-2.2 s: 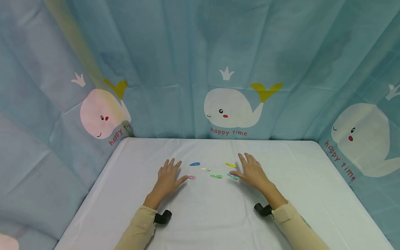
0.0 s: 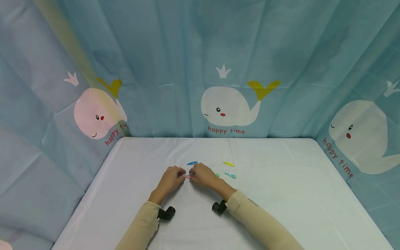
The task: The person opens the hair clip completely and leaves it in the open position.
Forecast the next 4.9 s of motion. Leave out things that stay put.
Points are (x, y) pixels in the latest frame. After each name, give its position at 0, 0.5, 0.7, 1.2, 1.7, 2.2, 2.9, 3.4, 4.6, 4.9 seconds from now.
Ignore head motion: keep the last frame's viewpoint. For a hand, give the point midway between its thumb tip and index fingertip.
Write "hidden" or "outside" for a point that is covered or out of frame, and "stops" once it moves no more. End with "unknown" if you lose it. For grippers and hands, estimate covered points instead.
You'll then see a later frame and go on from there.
pink hair clip: (186, 176) (187, 178) (187, 179) (188, 178) (191, 176) (194, 173) (195, 173) (195, 173) (199, 170) (200, 170)
left hand: (180, 178) (181, 180) (181, 181) (182, 180) (185, 178) (187, 176) (188, 175) (189, 175) (192, 172) (193, 171)
right hand: (185, 178) (187, 180) (186, 180) (187, 179) (190, 177) (192, 174) (193, 173) (193, 174) (198, 170) (198, 169)

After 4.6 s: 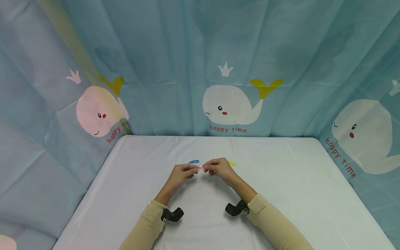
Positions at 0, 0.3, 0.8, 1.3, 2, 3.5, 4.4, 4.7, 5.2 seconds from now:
left hand: (194, 171) (195, 169) (194, 168) (194, 167) (194, 168) (192, 167) (191, 167) (190, 166) (188, 165)

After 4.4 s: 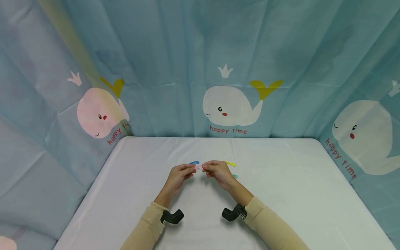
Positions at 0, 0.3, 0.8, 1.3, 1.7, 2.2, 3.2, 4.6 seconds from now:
pink hair clip: (199, 167) (198, 167) (195, 166) (192, 169) (190, 173) (190, 178) (189, 182) (189, 182)
left hand: (191, 168) (190, 167) (188, 166) (183, 170) (181, 174) (181, 178) (180, 179) (186, 162)
right hand: (198, 167) (197, 167) (196, 166) (191, 169) (190, 173) (190, 178) (189, 180) (195, 161)

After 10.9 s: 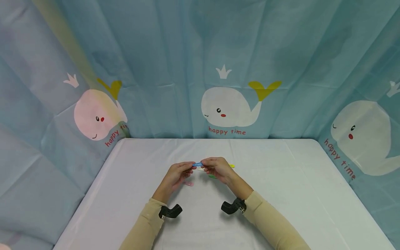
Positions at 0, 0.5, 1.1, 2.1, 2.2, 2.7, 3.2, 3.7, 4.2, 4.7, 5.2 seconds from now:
left hand: (190, 165) (190, 165) (190, 165) (190, 163) (189, 163) (189, 162) (188, 162) (188, 163) (187, 162) (185, 161) (183, 161)

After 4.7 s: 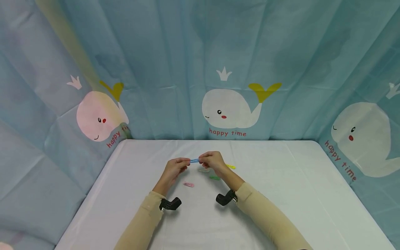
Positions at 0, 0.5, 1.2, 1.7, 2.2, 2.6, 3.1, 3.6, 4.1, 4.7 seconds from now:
blue hair clip: (194, 160) (192, 161) (188, 165) (187, 167) (187, 166) (189, 167) (189, 167) hidden hidden hidden
left hand: (186, 162) (183, 162) (179, 166) (179, 168) (179, 168) (178, 165) (187, 166) (195, 169) (196, 171) (196, 172)
right hand: (195, 160) (192, 160) (188, 165) (188, 167) (188, 166) (192, 164) (198, 163) (203, 165) (205, 170) (204, 172)

